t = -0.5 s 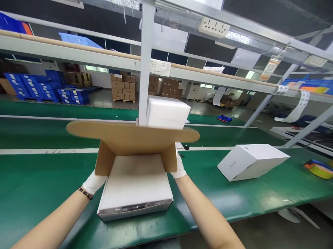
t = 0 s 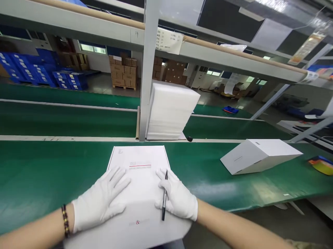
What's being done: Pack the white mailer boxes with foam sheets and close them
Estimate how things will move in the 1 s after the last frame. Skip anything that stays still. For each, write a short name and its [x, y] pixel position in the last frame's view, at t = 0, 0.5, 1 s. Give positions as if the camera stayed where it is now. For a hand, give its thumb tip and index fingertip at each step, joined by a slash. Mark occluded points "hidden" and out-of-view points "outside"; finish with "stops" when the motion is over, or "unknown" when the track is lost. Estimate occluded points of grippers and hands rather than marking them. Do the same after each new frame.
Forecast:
white mailer box: [136, 190] [134, 162] [134, 165]
black pen: [165, 195] [149, 175] [170, 171]
left hand: [121, 202]/[131, 177] [127, 185]/[134, 165] [112, 175]/[95, 160]
right hand: [155, 201]/[157, 183] [146, 184]/[145, 168] [159, 170]/[164, 164]

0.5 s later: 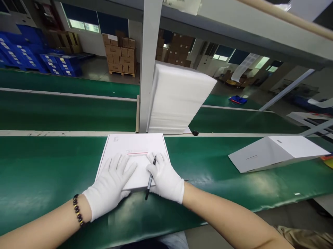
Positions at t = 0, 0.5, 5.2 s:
white mailer box: [276, 153] [276, 153] [306, 175]
white mailer box: [134, 163] [134, 167] [230, 173]
black pen: [151, 178] [175, 173] outside
left hand: [126, 188]/[134, 165] [108, 180]/[88, 161] [220, 195]/[214, 169]
right hand: [148, 188]/[146, 170] [163, 172]/[169, 165] outside

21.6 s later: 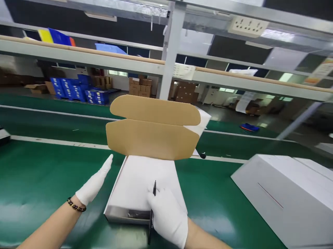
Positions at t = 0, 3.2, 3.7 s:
white mailer box: [147, 180] [149, 179] [150, 189]
black pen: [152, 211] [169, 183] [173, 186]
right hand: [153, 208]/[144, 190] [162, 199]/[159, 180] [164, 195]/[165, 170]

